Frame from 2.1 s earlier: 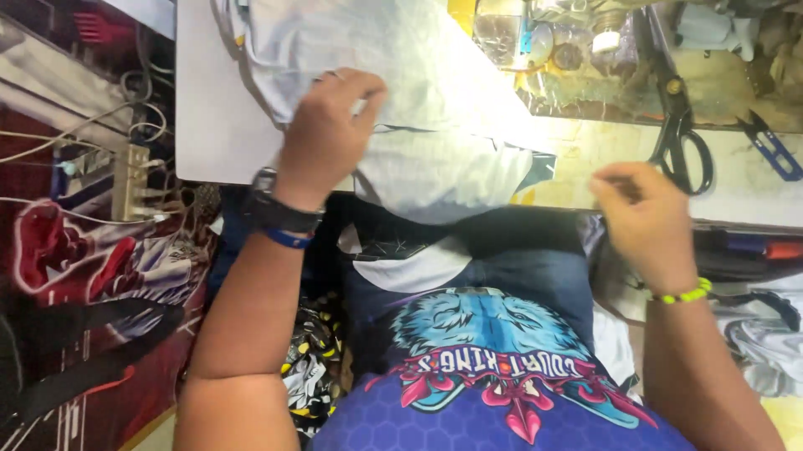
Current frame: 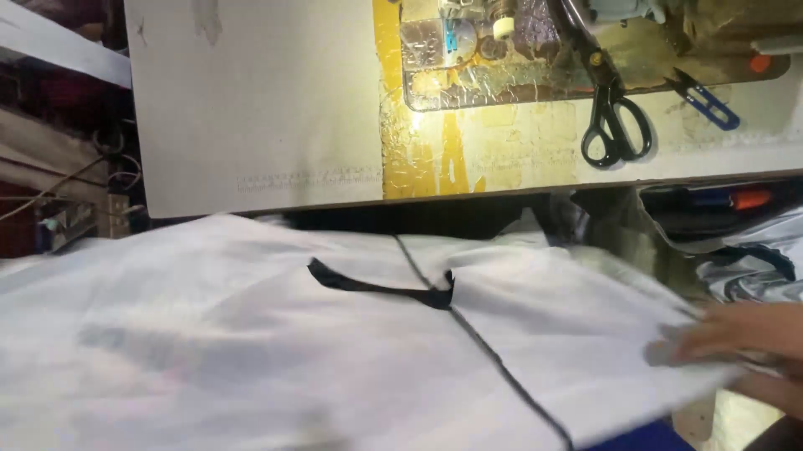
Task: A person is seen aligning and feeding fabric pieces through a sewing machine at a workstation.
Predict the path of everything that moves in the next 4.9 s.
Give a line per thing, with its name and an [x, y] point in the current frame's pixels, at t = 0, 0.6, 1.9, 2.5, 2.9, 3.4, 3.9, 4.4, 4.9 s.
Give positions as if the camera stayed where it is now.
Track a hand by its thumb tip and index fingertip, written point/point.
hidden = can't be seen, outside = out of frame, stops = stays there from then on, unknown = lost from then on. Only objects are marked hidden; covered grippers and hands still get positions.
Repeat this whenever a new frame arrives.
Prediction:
black, white and yellow printed jersey: [364, 332] [351, 132] [317, 216] [366, 187] [348, 168] stops
black sleeve piece with white reverse: [376, 269] [376, 269] [376, 270] [394, 276] [527, 346] [542, 261] [478, 287] [506, 263] [461, 257]
blue thread snips: [704, 99] [704, 99] [704, 99] [704, 99] [704, 99] [704, 99] [737, 112] [563, 250] [488, 264]
left hand: [95, 213]/[117, 165] [330, 14]/outside [384, 292]/[387, 275] [375, 283]/[372, 281] [426, 375]/[433, 333] [455, 321]/[463, 296] [448, 314]/[472, 311] [503, 278]/[517, 258] [452, 277]/[474, 208]

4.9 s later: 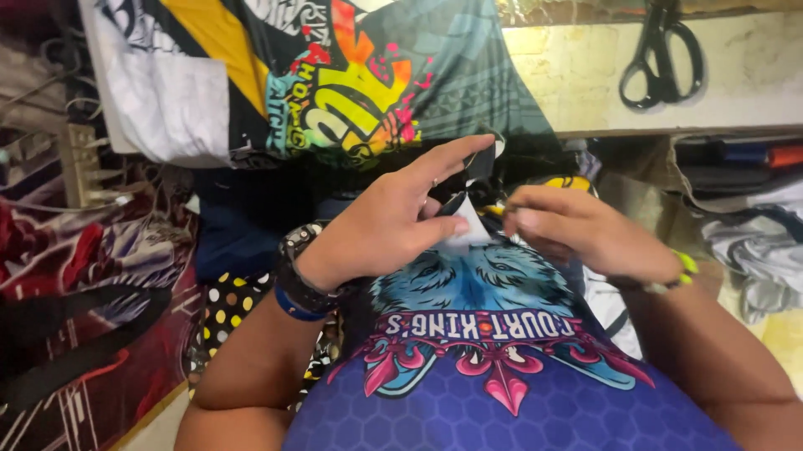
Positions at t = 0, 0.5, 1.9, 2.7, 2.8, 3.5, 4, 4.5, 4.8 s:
black, white and yellow printed jersey: [339, 94] [339, 94] [339, 94] [339, 94] [339, 94] [339, 94] [294, 1] outside outside
black sleeve piece with white reverse: [470, 200] [436, 197] [413, 177] [399, 101] [399, 104] [424, 75] [443, 56] [447, 61] [443, 66]
blue thread snips: [499, 210] hidden [773, 29] stops
left hand: [458, 224]/[490, 142] [417, 175]/[439, 139] [379, 162]/[391, 113] outside outside outside outside outside outside
right hand: [522, 214]/[512, 235] [611, 140]/[606, 141] [432, 140]/[405, 121] [640, 100]/[651, 92] [651, 39]/[662, 36] [482, 56]/[464, 50] [499, 66]/[478, 61] [493, 75]/[480, 69] [498, 87]/[480, 68]

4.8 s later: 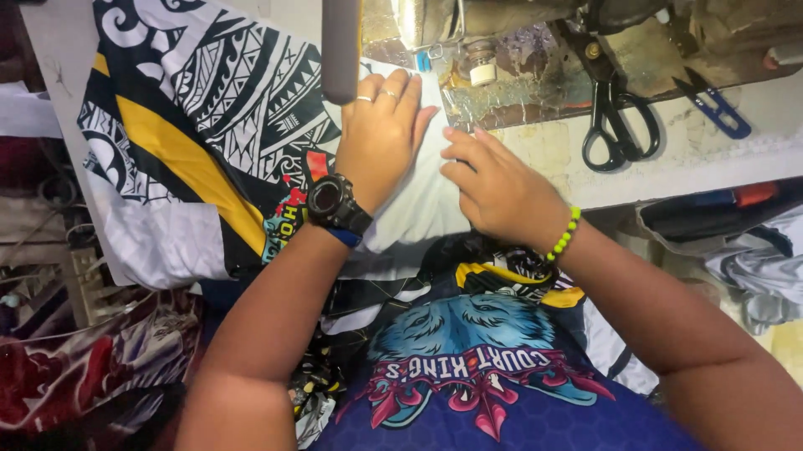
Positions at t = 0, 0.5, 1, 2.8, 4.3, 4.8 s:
black, white and yellow printed jersey: [257, 144] [263, 152] [260, 149] [240, 148] [182, 173] [202, 215]
black sleeve piece with white reverse: [412, 175] [422, 182] [409, 200] [398, 192] [365, 171] [338, 172]
left hand: [432, 108]/[418, 81] [434, 96]/[414, 82] [438, 95]/[416, 61] [404, 41]/[388, 27] outside [339, 171]/[307, 101]
right hand: [466, 187]/[446, 173] [492, 155]/[484, 137] [715, 94]/outside [759, 115]/[772, 94] [595, 62]/[609, 57] [593, 166]/[593, 151]

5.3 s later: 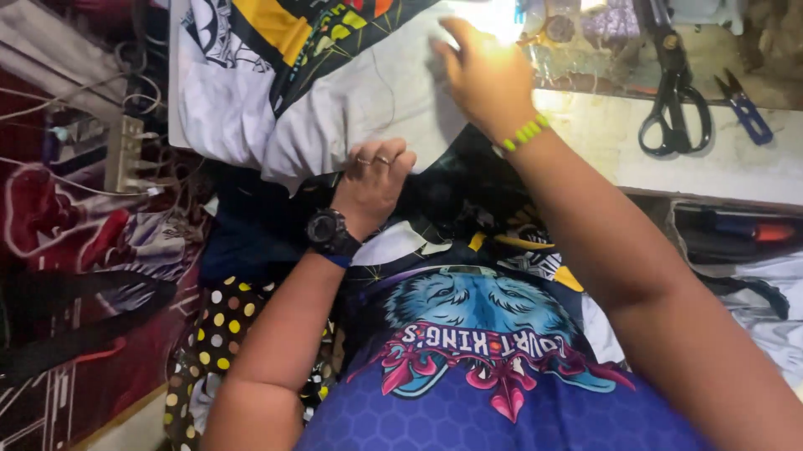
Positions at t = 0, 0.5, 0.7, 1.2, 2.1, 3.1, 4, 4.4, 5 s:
black, white and yellow printed jersey: [295, 69] [295, 69] [259, 76] [266, 89] [337, 87] [341, 78] outside outside outside
black sleeve piece with white reverse: [383, 100] [374, 98] [377, 96] [366, 107] [446, 114] [478, 89] [416, 12] [421, 13] [463, 39]
left hand: [394, 166]/[407, 161] [385, 162]/[392, 164] [386, 166]/[387, 167] [377, 169]/[384, 182] [478, 199]/[480, 193] [459, 155]/[447, 149] [363, 10]/outside [380, 38]/[368, 15] [425, 76]/[419, 61]
right hand: [445, 47]/[445, 24] [452, 97]/[456, 104] [467, 221]/[464, 220] [389, 119]/[391, 116] [517, 219]/[524, 216] [548, 240]/[558, 237] [450, 45]/outside [436, 50]/[458, 32] [511, 77]/[488, 81]

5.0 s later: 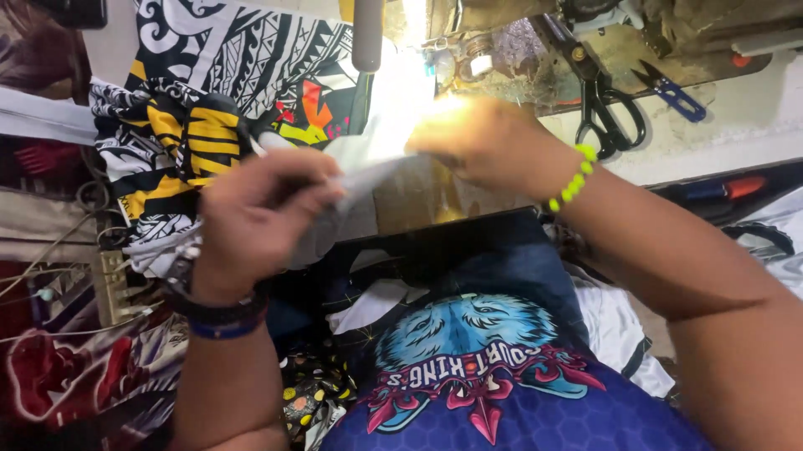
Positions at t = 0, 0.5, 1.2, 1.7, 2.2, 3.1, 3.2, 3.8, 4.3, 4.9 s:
black, white and yellow printed jersey: [238, 132] [256, 131] [261, 129] [261, 134] [247, 118] [241, 139] [242, 138] [253, 128] [253, 136] [255, 135]
black sleeve piece with white reverse: [370, 138] [401, 112] [403, 106] [406, 107] [403, 98] [374, 119] [381, 119] [386, 96] stops
left hand: [342, 190]/[331, 180] [441, 142]/[447, 139] [443, 147]/[446, 146] [443, 147]/[437, 143] [430, 120]/[433, 118] [426, 180]/[418, 197] [432, 177]/[421, 187] [433, 140]/[438, 130] [437, 140]/[442, 121] [433, 152]/[440, 140]
right hand: [434, 141]/[413, 150] [459, 185]/[444, 173] [465, 181]/[450, 173] [460, 180]/[449, 169] [451, 146]/[441, 143] [437, 173]/[421, 170] [440, 187]/[426, 180] [446, 189]/[432, 184] [453, 185]/[438, 178] [444, 202]/[432, 191]

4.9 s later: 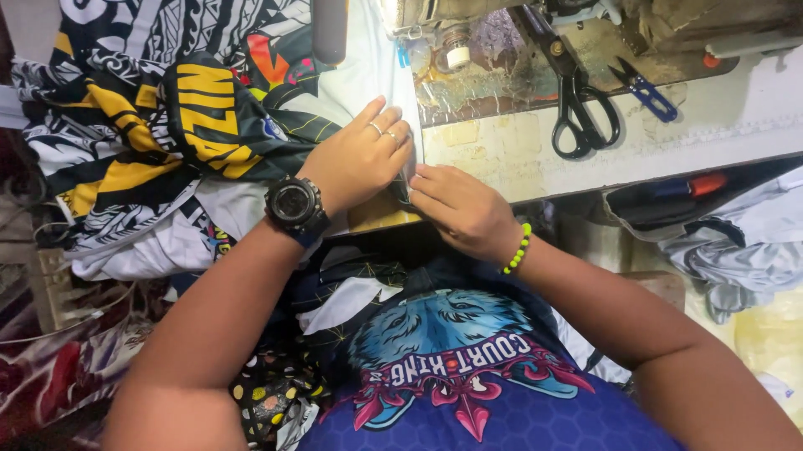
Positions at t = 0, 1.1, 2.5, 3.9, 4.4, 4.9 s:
black, white and yellow printed jersey: [207, 132] [205, 132] [190, 112] [197, 136] [204, 132] [205, 133]
black sleeve piece with white reverse: [351, 94] [352, 101] [309, 52] [312, 53] [326, 63] [330, 63]
left hand: [405, 150]/[412, 138] [402, 156]/[410, 141] [382, 81]/[379, 50] [390, 144]/[378, 133] [391, 122]/[392, 108] [404, 116]/[404, 113]
right hand: [416, 206]/[403, 195] [414, 197]/[401, 187] [410, 89]/[398, 91] [402, 155]/[391, 143] [408, 157]/[394, 146] [406, 167]/[403, 156]

